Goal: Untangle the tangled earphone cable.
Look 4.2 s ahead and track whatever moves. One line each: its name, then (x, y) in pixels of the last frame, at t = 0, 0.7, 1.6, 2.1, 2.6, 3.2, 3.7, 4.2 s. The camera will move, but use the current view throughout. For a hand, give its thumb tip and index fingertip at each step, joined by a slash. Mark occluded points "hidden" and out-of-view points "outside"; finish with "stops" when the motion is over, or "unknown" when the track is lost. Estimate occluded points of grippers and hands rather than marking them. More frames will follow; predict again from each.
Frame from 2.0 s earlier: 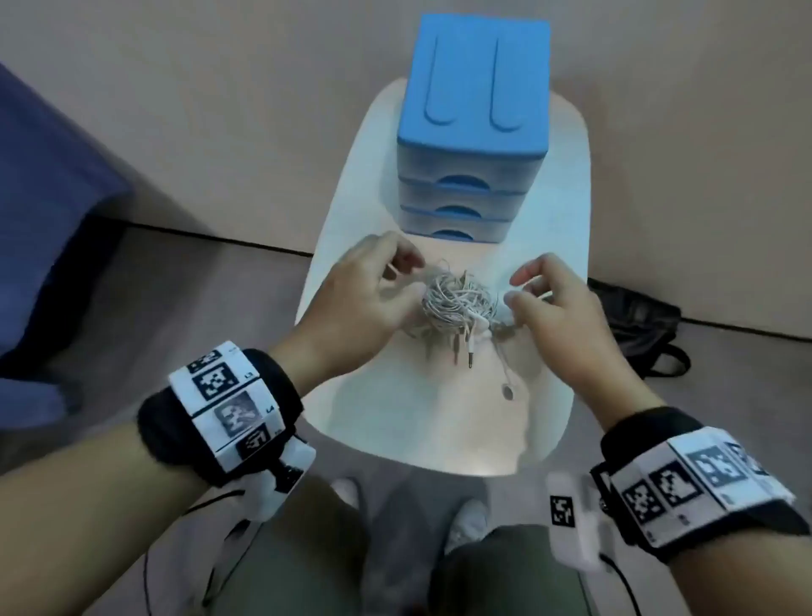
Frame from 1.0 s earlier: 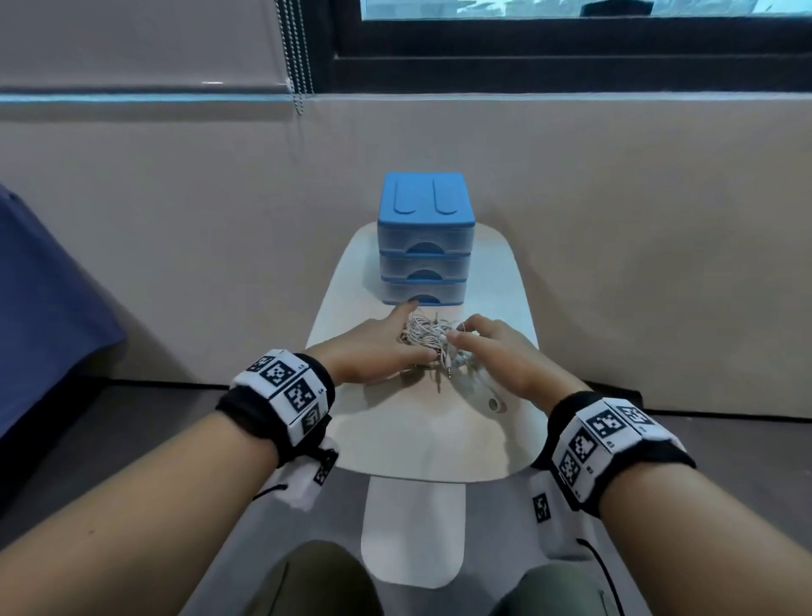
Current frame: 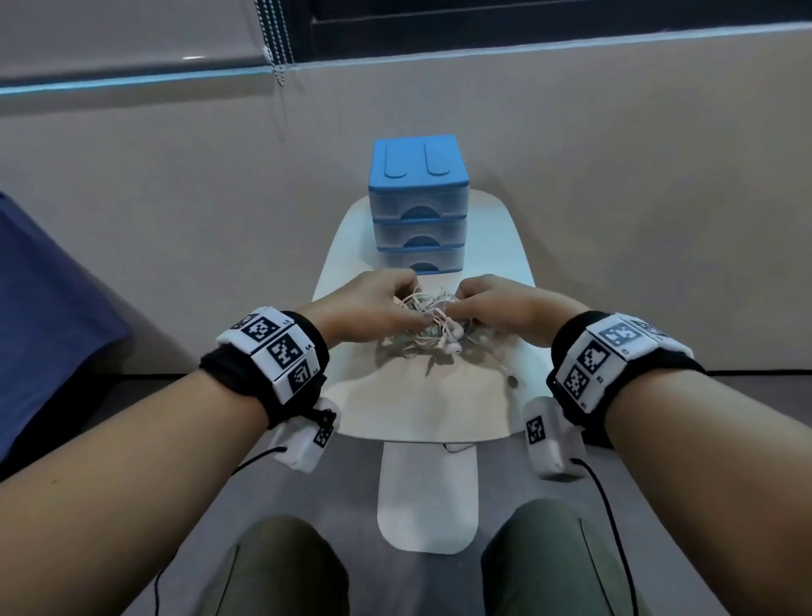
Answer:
tangled white earphone cables: (431, 320) (409, 263) (398, 266) (389, 282) (442, 295) (410, 295) (447, 388) (445, 390)
left hand: (434, 320)/(414, 311) (407, 249)/(395, 243) (384, 252)/(369, 244) (373, 251)/(392, 251) (428, 292)/(429, 261) (422, 297)/(394, 272) (439, 417)/(442, 360) (412, 381)/(439, 355)
right hand: (439, 312)/(455, 318) (434, 253)/(440, 263) (458, 263)/(470, 254) (398, 288)/(412, 269) (460, 270)/(464, 278) (412, 274)/(434, 280) (500, 331)/(482, 342) (469, 341)/(464, 348)

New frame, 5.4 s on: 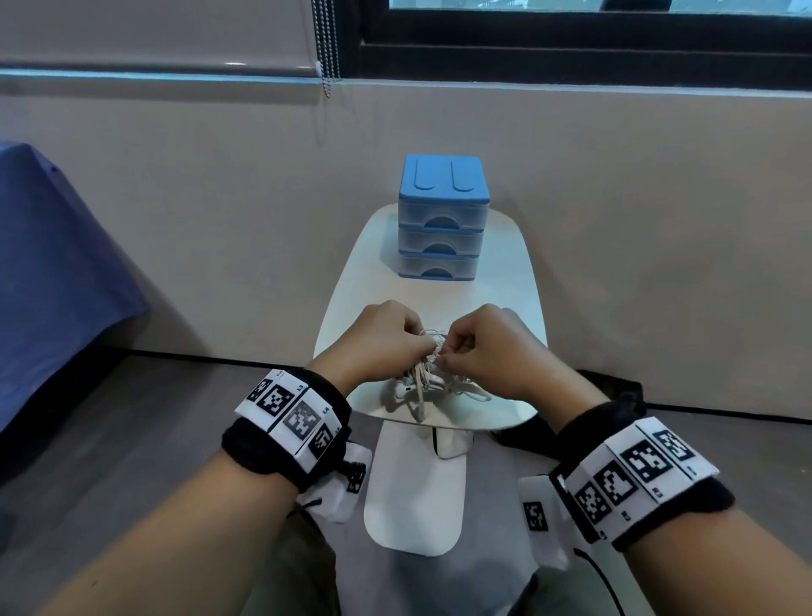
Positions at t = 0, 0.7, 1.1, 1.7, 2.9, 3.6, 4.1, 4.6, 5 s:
tangled white earphone cables: (429, 375) (424, 350) (443, 363) (449, 371) (433, 361) (426, 357) (435, 359) (437, 359) (442, 370)
left hand: (424, 342)/(421, 354) (404, 334)/(397, 343) (439, 359)/(442, 347) (446, 351)/(453, 347) (425, 326)/(425, 330) (424, 307)/(415, 318) (427, 314)/(449, 315) (431, 315)/(447, 317) (449, 354)/(448, 344)
right hand: (445, 360)/(449, 366) (490, 261)/(478, 277) (505, 266)/(506, 231) (459, 348)/(453, 333) (464, 316)/(459, 300) (428, 306)/(427, 318) (444, 292)/(428, 306) (472, 261)/(481, 301) (481, 308)/(475, 319)

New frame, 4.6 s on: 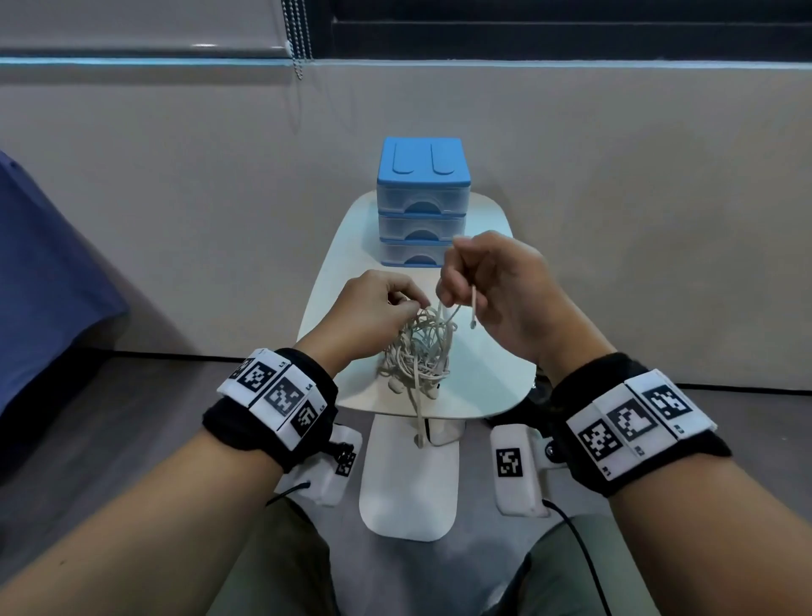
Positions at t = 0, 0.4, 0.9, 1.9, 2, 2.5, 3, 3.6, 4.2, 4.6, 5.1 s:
tangled white earphone cables: (420, 348) (427, 359) (421, 264) (426, 328) (426, 328) (424, 332) (430, 333) (431, 333) (434, 338) (434, 346) (436, 350)
left hand: (413, 303)/(430, 305) (433, 342)/(431, 333) (396, 244)/(392, 243) (412, 302)/(425, 294) (407, 299)/(425, 296) (409, 306)/(417, 311) (421, 322)/(430, 307) (425, 318)/(445, 298) (442, 312)/(447, 289) (443, 315)/(448, 290) (451, 314)/(448, 290)
right hand: (451, 246)/(461, 287) (465, 294)/(458, 306) (453, 239)/(461, 251) (445, 309)/(442, 305) (449, 307)/(445, 303) (454, 308)/(448, 305) (461, 306)/(474, 294) (452, 304)/(462, 292) (456, 298)/(466, 284) (467, 304)/(468, 285) (460, 304)/(462, 287)

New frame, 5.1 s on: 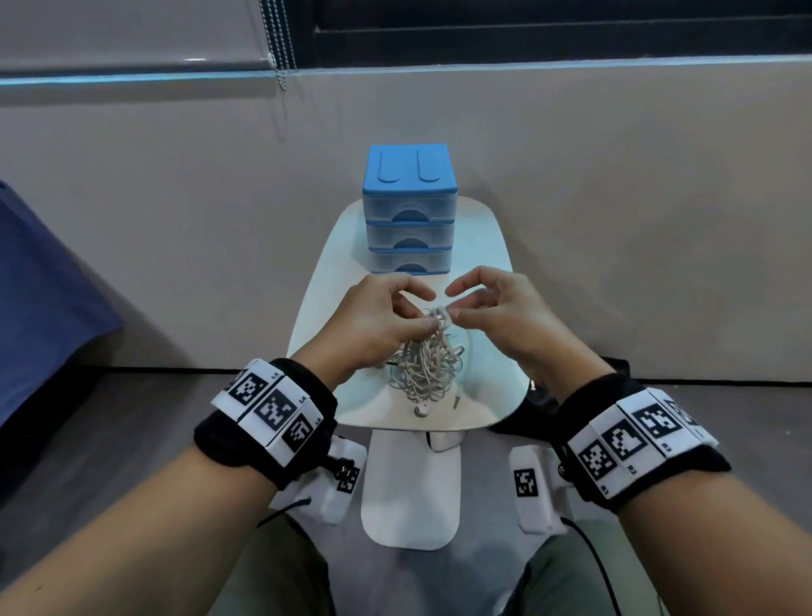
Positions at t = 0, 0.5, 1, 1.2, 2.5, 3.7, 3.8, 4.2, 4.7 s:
tangled white earphone cables: (426, 361) (412, 345) (415, 361) (412, 359) (406, 365) (422, 357) (420, 359) (408, 366) (410, 364)
left hand: (439, 325)/(436, 299) (420, 304)/(416, 276) (422, 324)/(424, 318) (418, 321)/(423, 318) (393, 356)/(402, 346) (409, 334)/(408, 338) (413, 335)/(409, 336) (404, 309)/(399, 317) (408, 313)/(400, 321)
right hand: (449, 313)/(450, 296) (444, 328)/(440, 311) (428, 293)/(461, 310) (449, 293)/(471, 310) (437, 341)/(435, 353) (443, 309)/(452, 310) (435, 305)/(432, 293) (412, 305)/(413, 313) (410, 323)/(423, 330)

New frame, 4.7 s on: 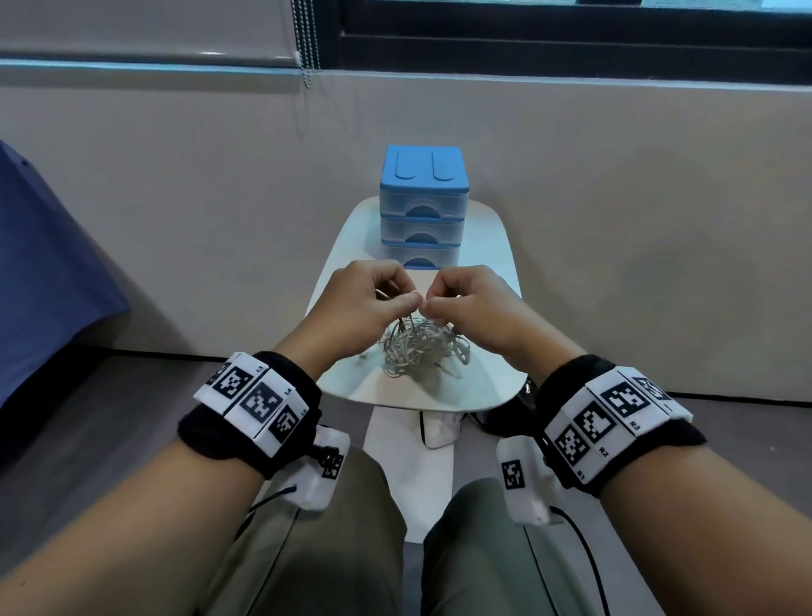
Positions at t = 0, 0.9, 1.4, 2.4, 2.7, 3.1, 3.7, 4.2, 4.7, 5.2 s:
tangled white earphone cables: (419, 345) (431, 324) (409, 341) (420, 354) (418, 349) (414, 342) (411, 353) (420, 361) (427, 366) (420, 360)
left hand: (419, 298)/(411, 304) (433, 348)/(429, 301) (405, 301)/(417, 307) (421, 320)/(421, 320) (419, 306)/(424, 315) (422, 286)/(421, 299) (431, 283)/(428, 294) (438, 310)/(429, 311) (438, 333)/(428, 339) (418, 335)/(427, 328)
right hand: (420, 307)/(432, 314) (460, 180)/(468, 204) (425, 258)/(439, 252) (431, 317)/(432, 316) (429, 309)/(430, 307) (423, 307)/(428, 309) (428, 286)/(429, 288) (439, 296)/(447, 306) (475, 179)/(490, 190) (498, 205)/(520, 202)

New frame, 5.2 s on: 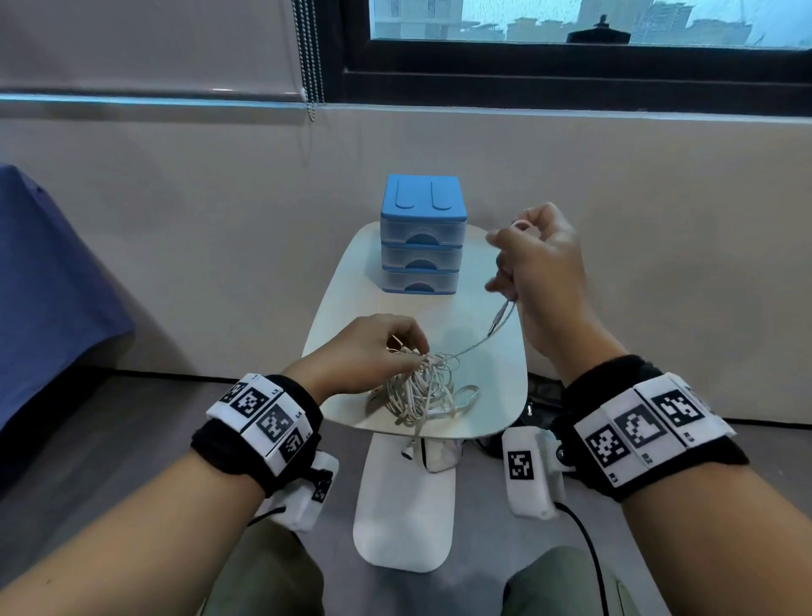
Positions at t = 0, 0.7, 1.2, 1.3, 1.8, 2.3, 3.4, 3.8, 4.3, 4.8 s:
left hand: (418, 361)/(427, 354) (418, 353)/(422, 346) (441, 362)/(436, 359) (442, 358)/(437, 357) (430, 349)/(430, 349) (423, 355)/(434, 357) (406, 347)/(413, 338) (410, 353)/(422, 361) (425, 348)/(426, 356) (440, 362)/(442, 359)
right hand: (495, 238)/(515, 236) (455, 371)/(460, 372) (435, 364)/(445, 366) (437, 359)/(442, 351) (434, 355)/(440, 356) (427, 317)/(442, 323) (500, 265)/(535, 252) (444, 357)/(453, 361) (444, 368)/(446, 368) (443, 368)/(447, 366)

